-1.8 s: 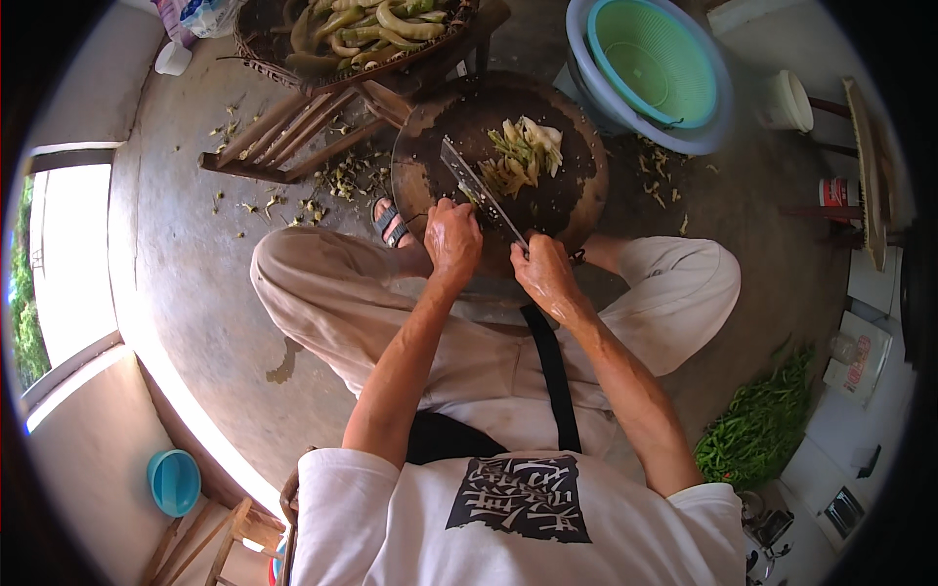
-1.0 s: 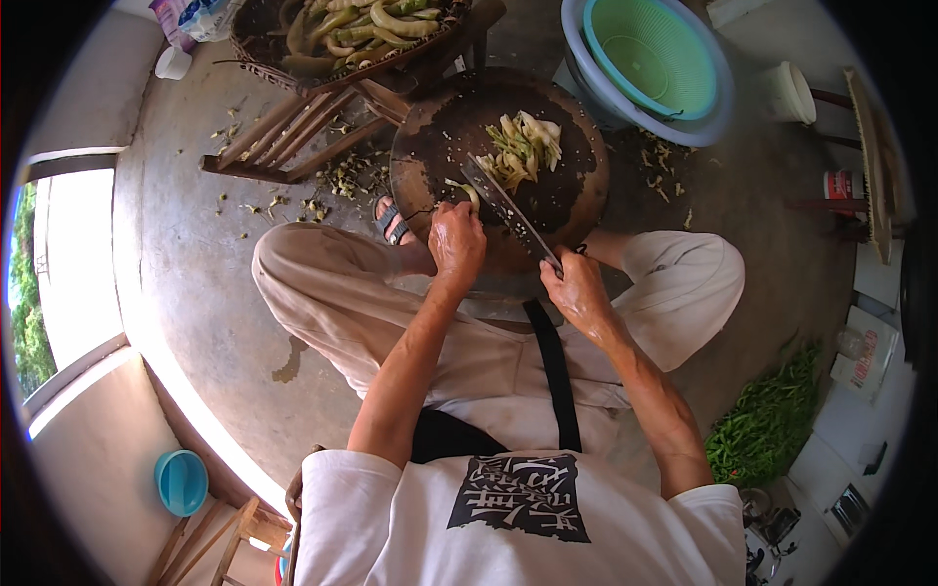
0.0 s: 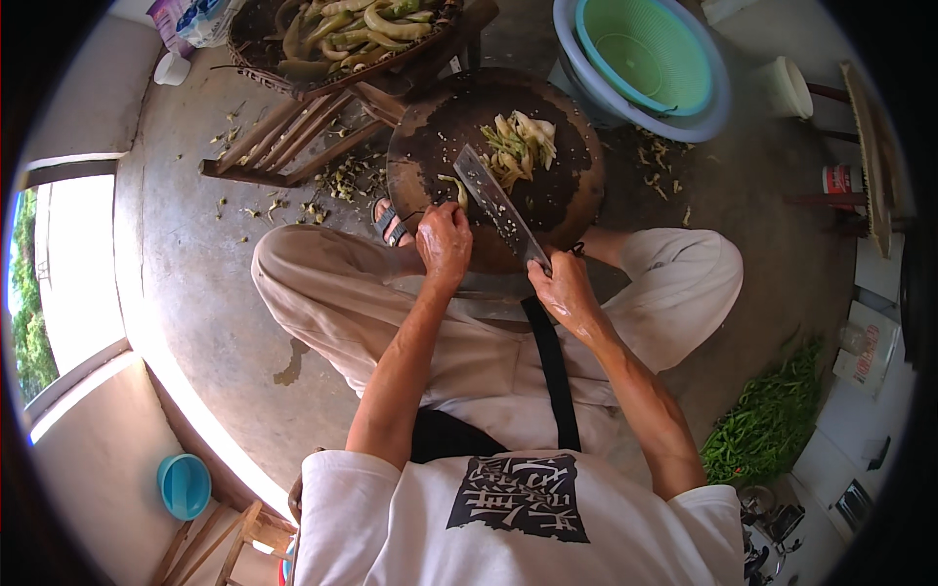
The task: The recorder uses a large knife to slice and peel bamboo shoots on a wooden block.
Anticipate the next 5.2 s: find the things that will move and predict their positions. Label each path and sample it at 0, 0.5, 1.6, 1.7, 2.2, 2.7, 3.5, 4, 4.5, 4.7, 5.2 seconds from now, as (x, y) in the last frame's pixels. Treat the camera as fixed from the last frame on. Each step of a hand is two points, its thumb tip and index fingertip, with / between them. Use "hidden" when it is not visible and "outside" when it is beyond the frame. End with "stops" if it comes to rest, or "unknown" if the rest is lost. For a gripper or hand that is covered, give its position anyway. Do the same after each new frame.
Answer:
steel cleaver: (497, 202) (482, 212) (511, 178) (510, 177) (510, 176) (510, 173) (507, 172) (476, 223) (476, 216) (454, 197) (511, 195)
thick pale green pepper: hidden hidden (291, 23) (292, 24) (268, 63) (208, 95) (432, 185) (440, 199) (441, 199) (442, 200) (472, 209)
left hand: (460, 210)/(457, 208) (456, 207)/(455, 207) (304, 56)/(299, 41) (301, 62)/(299, 55) (233, 68)/(236, 63) (237, 116)/(242, 99) (443, 194)/(439, 181) (442, 207)/(437, 200) (442, 208)/(439, 200) (443, 208)/(440, 197) (474, 219)/(467, 204)
right hand: (531, 261)/(539, 271) (513, 272)/(524, 281) (543, 231)/(548, 235) (539, 234)/(547, 240) (539, 231)/(548, 236) (539, 229)/(548, 233) (537, 228)/(544, 231) (537, 261)/(547, 250) (539, 256)/(549, 248) (515, 236)/(526, 235) (556, 252)/(563, 255)

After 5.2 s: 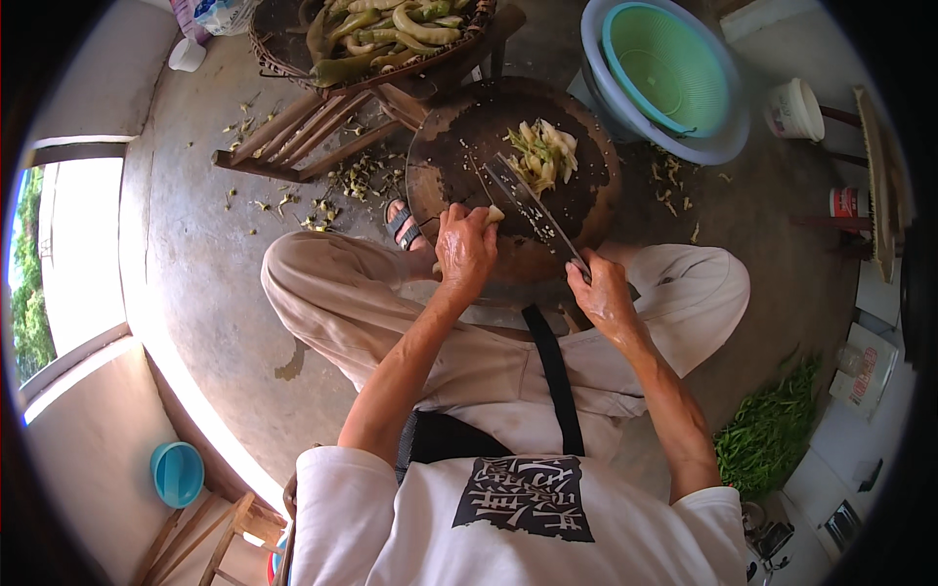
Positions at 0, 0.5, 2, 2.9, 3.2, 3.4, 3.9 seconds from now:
steel cleaver: (529, 207) (536, 211) (506, 179) (477, 183) (502, 196) (513, 202) (505, 203)
thick pale green pepper: (488, 217) (488, 208) (477, 208) (468, 207) (478, 202) stops
left hand: (490, 227)/(484, 212) (488, 215)/(482, 201) (476, 205)/(463, 200) (463, 218)/(460, 210) (470, 213)/(467, 203) stops
right hand: (570, 265)/(576, 268) (570, 270)/(577, 275) (532, 235)/(539, 241) (511, 241)/(522, 248) (538, 256)/(547, 263) (541, 262)/(547, 264) (537, 265)/(544, 270)

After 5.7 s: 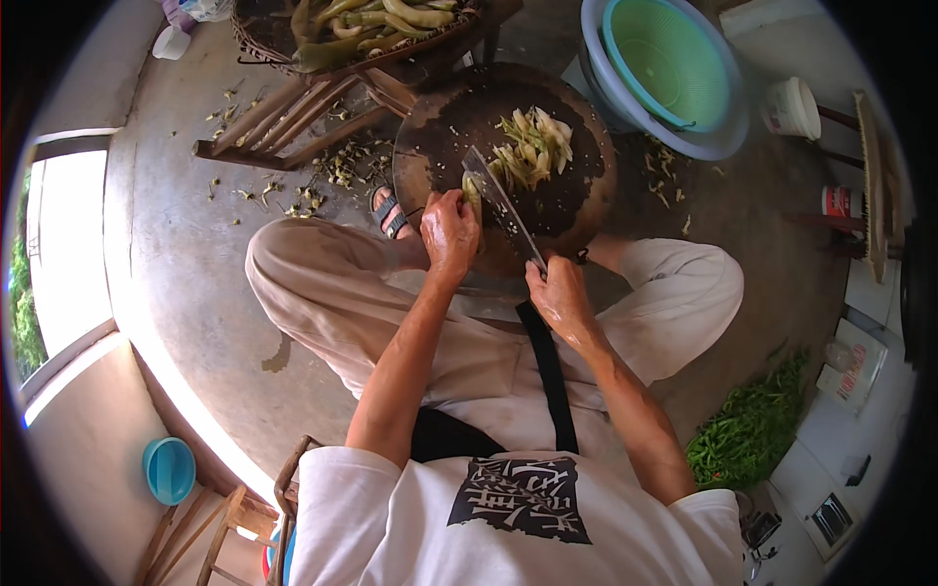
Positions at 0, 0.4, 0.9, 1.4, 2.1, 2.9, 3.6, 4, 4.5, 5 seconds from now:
steel cleaver: (501, 204) (490, 177) (500, 201) (477, 178) (490, 211) (501, 176) (509, 209) (491, 190) (503, 211) (498, 219)
thick pale green pepper: (472, 198) (468, 200) (462, 189) (464, 205) (452, 198) (469, 185) (463, 175) (462, 177) stops
right hand: (527, 259)/(537, 268) (521, 238)/(529, 245) (536, 263)/(548, 273) (513, 234)/(523, 240) (528, 271)/(536, 274) (535, 234)/(543, 242) (539, 268)/(547, 276) (518, 254)/(526, 258) (535, 273)/(543, 280) (531, 276)/(541, 284)

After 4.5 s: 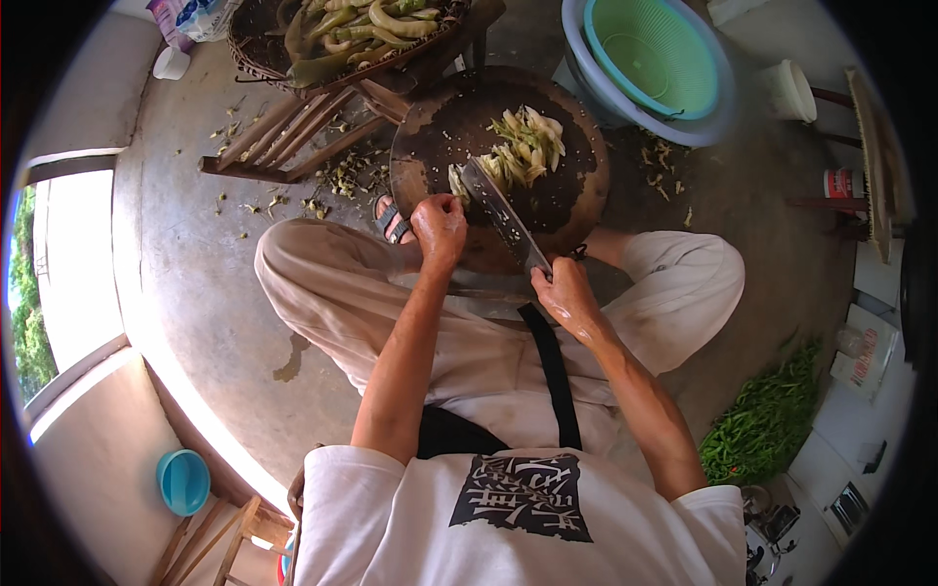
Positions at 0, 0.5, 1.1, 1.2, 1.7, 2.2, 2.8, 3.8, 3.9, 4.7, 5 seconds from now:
steel cleaver: (501, 211) (496, 219) (541, 140) (569, 121) (542, 168) (571, 148) (730, 81) (541, 168) (539, 165) (550, 160) (506, 211)
long yellow-green pepper: hidden hidden hidden hidden hidden hidden hidden (358, 99) (418, 157) (480, 187) (473, 200)
pile of sliced pepper strips: (523, 146) (523, 146) (513, 153) (516, 154) (501, 164) (508, 126) (634, 60) stops
left hand: (453, 197)/(451, 200) (456, 200)/(457, 203) (467, 195)/(457, 187) (480, 190)/(463, 178) (515, 188)/(476, 139) (535, 142)/(514, 84) outside (342, 180)/(337, 174) (452, 213)/(444, 207) (467, 208)/(467, 191) (462, 218)/(465, 201)
right hand: (536, 270)/(545, 277) (532, 273)/(542, 280) (579, 213)/(587, 216) (600, 192)/(608, 194) (568, 229)/(574, 239) (578, 215)/(589, 230) (720, 137)/(718, 158) (566, 225)/(574, 233) (564, 223)/(574, 231) (587, 238)/(590, 239) (564, 260)/(573, 255)

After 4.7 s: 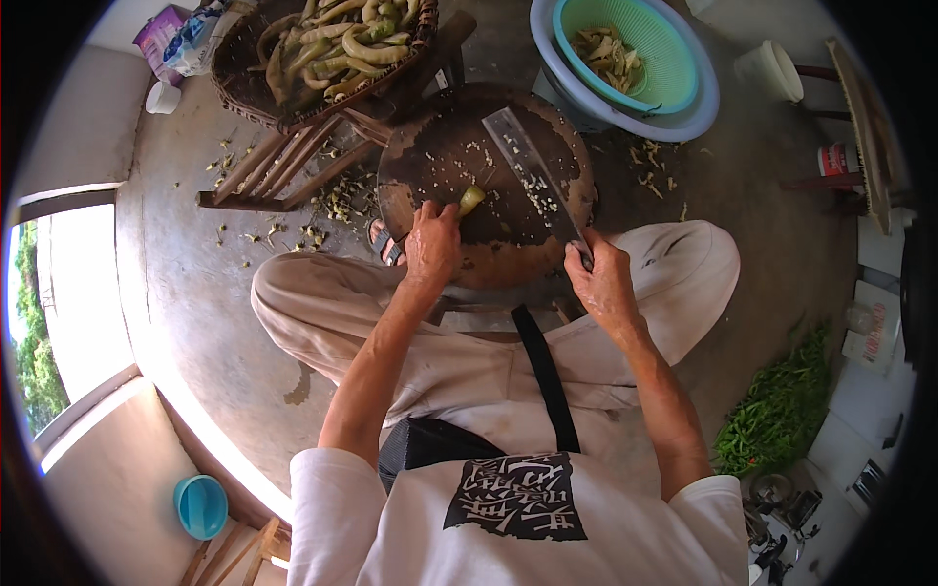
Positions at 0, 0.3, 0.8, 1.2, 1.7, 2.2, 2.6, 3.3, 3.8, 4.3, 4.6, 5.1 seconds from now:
steel cleaver: (529, 171) (491, 226) (490, 224) (463, 196) (552, 164) (353, 213) (531, 159) (494, 175) (506, 173) (476, 191) (480, 163) (501, 208)
long yellow-green pepper: (466, 204) (460, 217) (462, 221) (467, 220) (354, 201) (319, 226) (465, 193) (482, 201) (466, 194) (468, 194) (463, 200) (462, 218)
left hand: (455, 225)/(454, 208) (451, 235)/(453, 219) (450, 243)/(456, 211) (453, 246)/(459, 215) (355, 195)/(347, 179) (312, 208)/(311, 197) (467, 195)/(449, 176) (481, 199)/(472, 180) (467, 206)/(457, 197) (469, 207)/(464, 207) (454, 210)/(451, 208) (452, 216)/(445, 207)
right hand: (572, 246)/(575, 246) (553, 269)/(561, 263) (551, 271)/(560, 265) (524, 239)/(533, 235) (568, 225)/(575, 230) (409, 257)/(421, 256) (556, 227)/(562, 230) (525, 239)/(533, 243) (535, 239)/(542, 244) (509, 250)/(518, 255) (507, 225)/(517, 235) (533, 264)/(540, 269)

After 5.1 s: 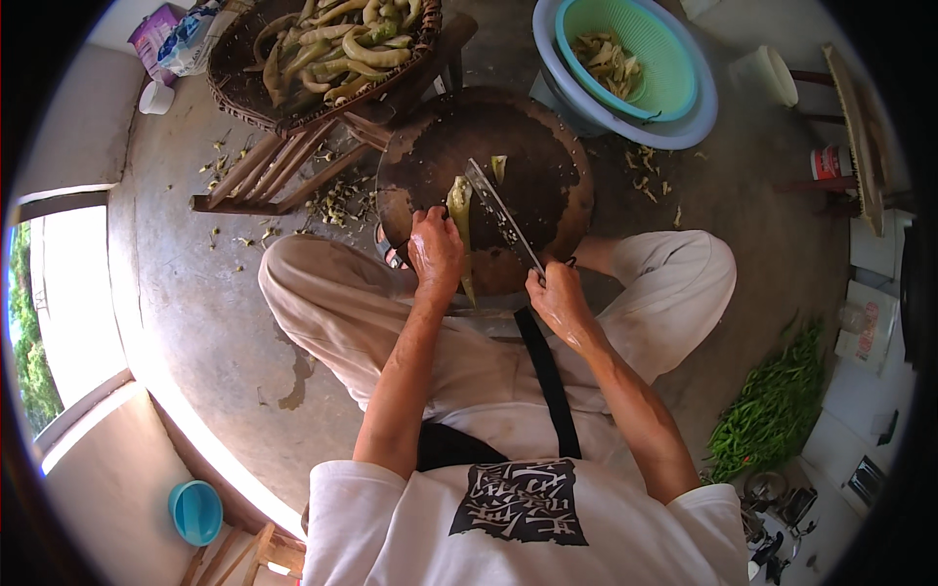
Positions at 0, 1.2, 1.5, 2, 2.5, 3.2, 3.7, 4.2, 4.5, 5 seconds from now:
steel cleaver: (501, 214) (504, 222) (480, 203) (495, 232) (484, 221) (490, 231) (473, 212) (495, 235) (460, 206) (498, 220)
long yellow-green pepper: (462, 224) (457, 222) (467, 236) (472, 244) (458, 243) (456, 223) (447, 220) (455, 221) stops
left hand: (452, 222)/(444, 212) (458, 231)/(449, 222) (460, 232)/(453, 223) (459, 224)/(454, 225) (444, 222)/(440, 217) (453, 233)/(447, 225) (456, 244)/(442, 233) (451, 241)/(447, 231) (454, 243)/(449, 237) (458, 231)/(452, 227)
right hand: (532, 270)/(539, 275) (541, 283)/(548, 287) (519, 262)/(526, 266) (533, 288)/(541, 292) (527, 272)/(534, 273) (525, 286)/(531, 288) (515, 263)/(523, 266) (533, 291)/(541, 294) (500, 264)/(509, 269) (534, 281)/(542, 284)

